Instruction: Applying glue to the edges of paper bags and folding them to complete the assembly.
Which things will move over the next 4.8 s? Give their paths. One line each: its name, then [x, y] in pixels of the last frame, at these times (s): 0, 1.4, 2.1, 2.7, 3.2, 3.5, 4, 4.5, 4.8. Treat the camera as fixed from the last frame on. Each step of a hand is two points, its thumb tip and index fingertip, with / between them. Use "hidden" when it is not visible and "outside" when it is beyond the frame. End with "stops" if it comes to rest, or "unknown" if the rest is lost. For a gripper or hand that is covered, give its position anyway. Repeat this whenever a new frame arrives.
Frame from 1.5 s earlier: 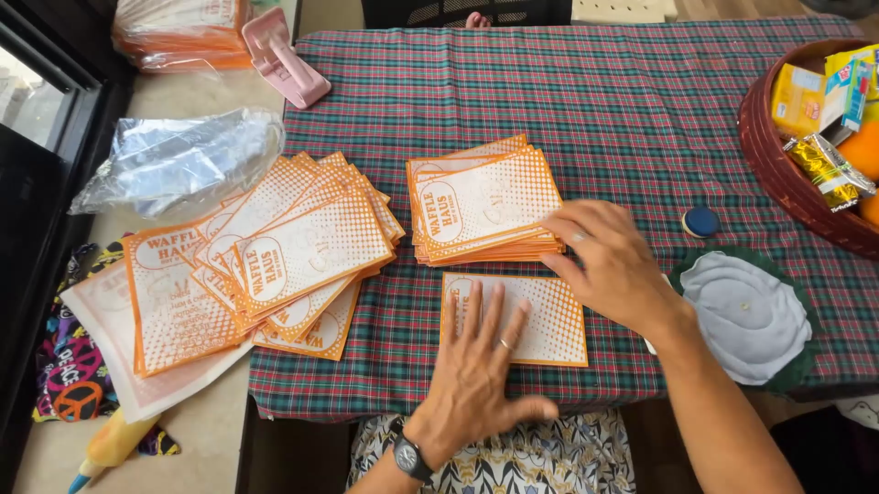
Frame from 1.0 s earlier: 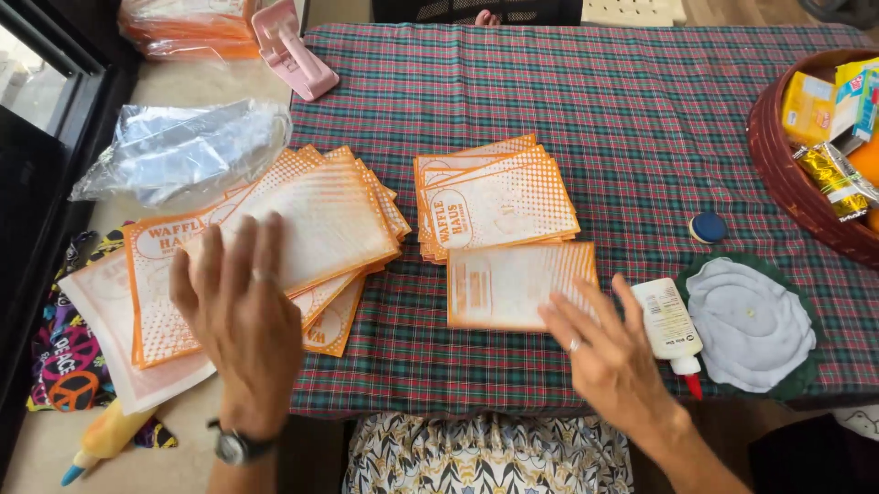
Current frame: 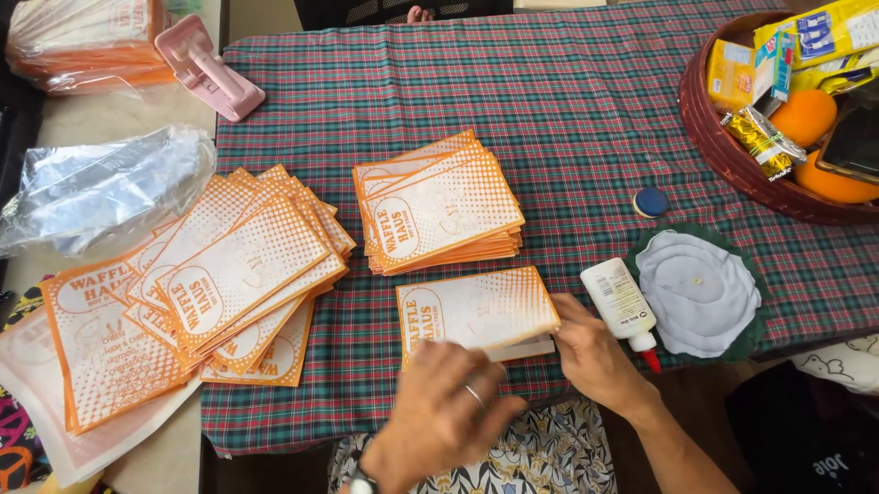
white glue bottle with red tip: [619, 302] [584, 257] [604, 305] [619, 331] [501, 358] [473, 351] [605, 297] [608, 288] [608, 288]
orange and white Waffle Haus paper bag: [478, 316] [474, 314] [473, 315] [472, 304] [467, 304] [464, 301] [474, 320] stops
left hand: [529, 400]/[500, 376] [526, 367]/[502, 268] [524, 370]/[502, 263] [524, 345]/[510, 266] [495, 297]/[510, 286] [491, 295]/[506, 287] [480, 400]/[492, 400] [425, 376]/[443, 356] [426, 375]/[441, 355]
right hand: [548, 327]/[519, 316] [577, 265]/[607, 244] [595, 316]/[620, 291] [611, 346]/[634, 323] [496, 378]/[516, 346] [478, 369]/[493, 334] [611, 287]/[624, 247] [543, 355]/[531, 344] [542, 355]/[529, 342]

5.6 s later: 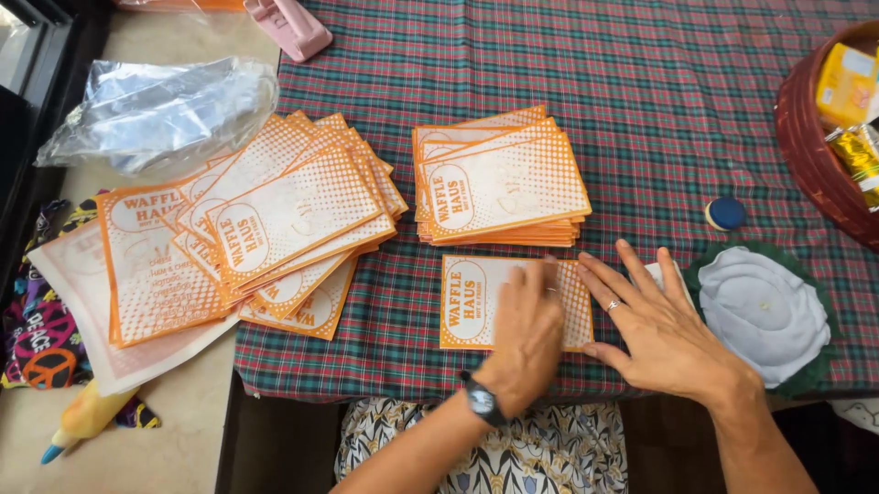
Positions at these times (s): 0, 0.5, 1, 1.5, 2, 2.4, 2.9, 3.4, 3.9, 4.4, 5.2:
white glue bottle with red tip: [665, 281] [665, 281] [665, 281] [665, 281] [665, 281] [665, 281] [665, 281] [665, 281] [709, 293] [683, 268] [683, 326]
orange and white Waffle Haus paper bag: [515, 303] [518, 309] [391, 302] [290, 216] stops
orange and white Waffle Haus paper bag: [505, 185] [505, 185] [529, 241] [519, 306] [528, 302] [514, 309] [512, 303] [521, 309] [520, 289] stops
left hand: [533, 304]/[551, 266] [447, 294]/[461, 278] [394, 309]/[399, 258] [501, 355]/[499, 296] [531, 347]/[522, 308] [548, 305]/[565, 290] [583, 333]/[572, 273] [578, 366]/[576, 274] [579, 365]/[565, 262] [569, 373]/[567, 261] [563, 384]/[564, 256]
right hand: [588, 351]/[577, 267] [579, 292]/[594, 263] [595, 288]/[555, 259] [615, 328]/[597, 300] [611, 327]/[609, 330] [629, 333]/[623, 311] [590, 369]/[592, 368] [655, 321]/[670, 304] [662, 303]/[695, 275] [634, 273]/[674, 262] [651, 339]/[680, 322]

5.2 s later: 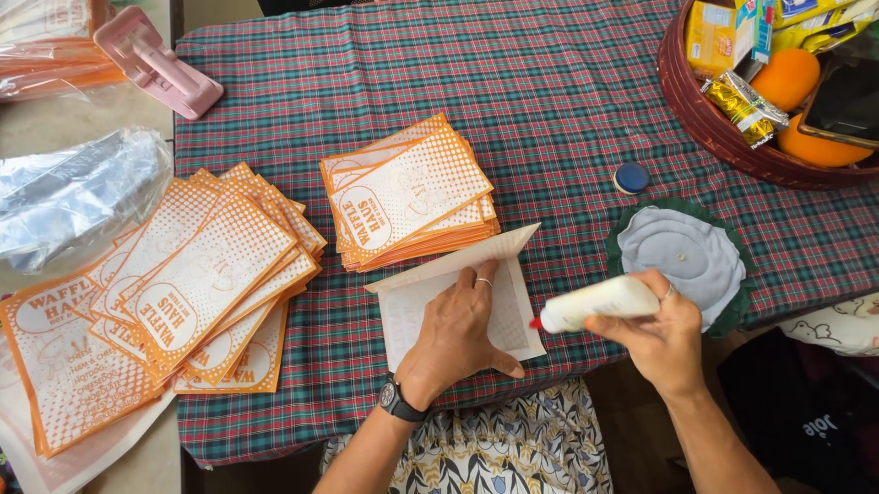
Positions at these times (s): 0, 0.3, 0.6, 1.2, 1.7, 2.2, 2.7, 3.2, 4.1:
white glue bottle with red tip: [600, 305] [624, 330] [616, 329] [474, 366] [576, 301] [570, 311] stops
orange and white Waffle Haus paper bag: [459, 305] [459, 308] [455, 294] [455, 298] [450, 317] [453, 323] [448, 323] [451, 323] [440, 334]
left hand: [517, 381]/[491, 258] [519, 367]/[496, 263] [511, 349]/[496, 266] [483, 297]/[495, 285] [486, 314]/[498, 296] [407, 388]/[422, 366] [406, 387]/[418, 364] [451, 372]/[418, 375] [459, 333]/[401, 289]
right hand: [588, 319]/[611, 296] [617, 347]/[639, 321] [603, 348]/[627, 321] [481, 377]/[497, 346] [595, 304]/[604, 265] [565, 332]/[563, 323] [526, 360]/[517, 354] [533, 353]/[502, 275] [480, 268]/[479, 245]

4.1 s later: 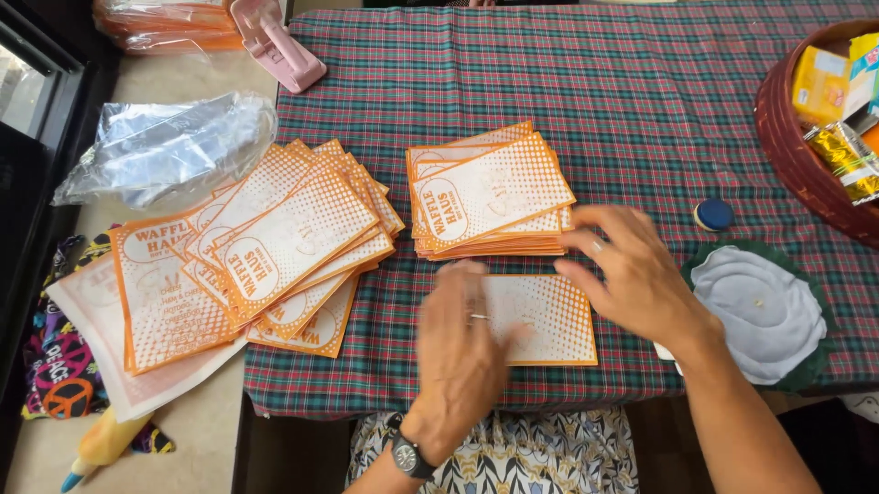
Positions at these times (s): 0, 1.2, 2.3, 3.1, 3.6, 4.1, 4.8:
white glue bottle with red tip: [665, 343] [665, 343] [686, 309] [675, 331] [682, 357] [677, 355] [513, 351]
orange and white Waffle Haus paper bag: [519, 320] [323, 232] stops
orange and white Waffle Haus paper bag: [494, 189] [530, 315] [508, 298] [511, 295] [504, 291] [510, 308] [514, 287]
left hand: [532, 323]/[484, 271] [530, 356]/[530, 330] [572, 348]/[547, 280] [574, 373]/[546, 275] [568, 385]/[548, 274] [556, 357]/[549, 276] [535, 297]/[550, 295]
right hand: [559, 266]/[563, 244] [650, 328]/[627, 301] [653, 327]/[685, 301] [652, 349]/[686, 330] [659, 377]/[687, 353] [660, 374]/[692, 351] [507, 372]/[526, 343]

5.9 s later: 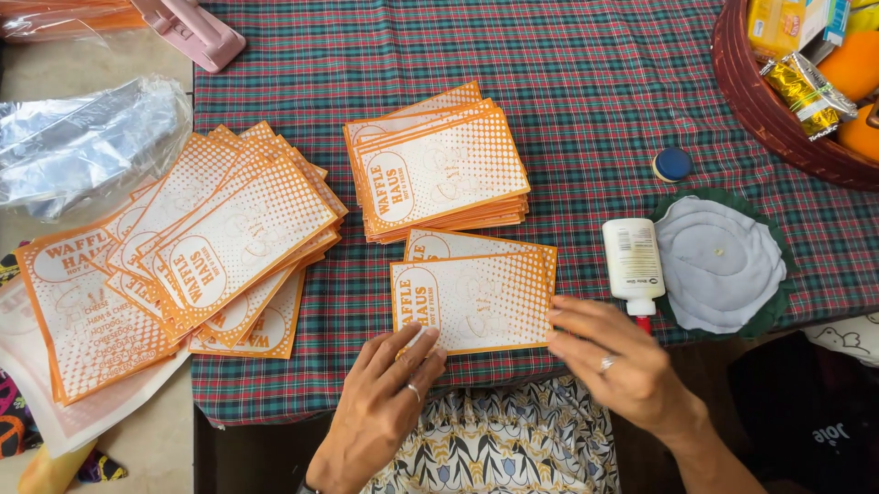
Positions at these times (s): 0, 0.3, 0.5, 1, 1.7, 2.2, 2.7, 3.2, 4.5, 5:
orange and white Waffle Haus paper bag: [471, 303] [473, 301] [474, 298] [476, 292] [503, 354] [496, 333] [448, 298] [445, 306] [279, 300] [234, 230]
orange and white Waffle Haus paper bag: [479, 270] [479, 270] [479, 270] [479, 270] [479, 270] [479, 270] [479, 270] [479, 270] [477, 300] [481, 295]
left hand: [434, 368]/[444, 353] [433, 358]/[447, 334] [435, 353]/[443, 325] [413, 344]/[437, 312] [441, 357]/[441, 326] [430, 342]/[426, 325] [481, 366]/[507, 338] [507, 358]/[503, 345] [251, 326]/[255, 263] [478, 346]/[465, 300]
right hand: [551, 352]/[547, 336] [536, 350]/[528, 335] [538, 346]/[528, 328] [538, 342]/[524, 325] [584, 326]/[586, 306] [584, 330]/[584, 319] [563, 321]/[539, 310] [539, 252]/[521, 230] [532, 304]/[507, 269] [608, 262]/[669, 216]

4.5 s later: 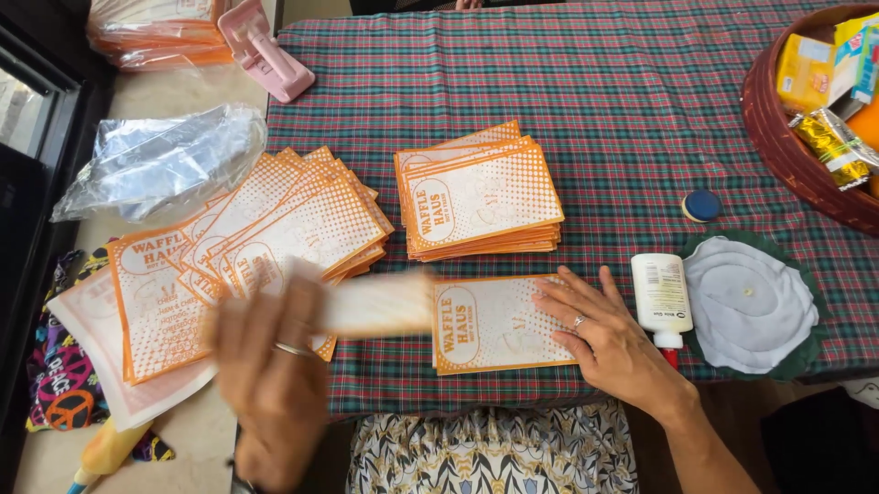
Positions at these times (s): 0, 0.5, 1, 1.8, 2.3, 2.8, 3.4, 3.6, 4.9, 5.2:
white glue bottle with red tip: [662, 298] [657, 301] [710, 288] [660, 301] [639, 298] [637, 297] [633, 297] [646, 327] [549, 342] [494, 347]
orange and white Waffle Haus paper bag: [330, 307] [285, 243] stops
orange and white Waffle Haus paper bag: [505, 324] [508, 320] [509, 316] [508, 303] [502, 312] [502, 308] stops
left hand: [303, 329]/[308, 273] [502, 371]/[492, 324] [528, 366]/[519, 336] [492, 313]/[502, 292] [544, 319]/[532, 291] [552, 350]/[525, 264] [549, 367]/[526, 263] [549, 367]/[524, 271] [523, 302]/[536, 281] [524, 295]/[540, 283]
right hand: [556, 335]/[533, 298] [634, 299]/[696, 258] [745, 280]/[720, 262] [657, 317]/[683, 292] [631, 313]/[658, 296] [623, 308]/[652, 292] [618, 307]/[648, 290] [636, 339]/[660, 320] [544, 361]/[562, 339] [491, 366]/[507, 340]

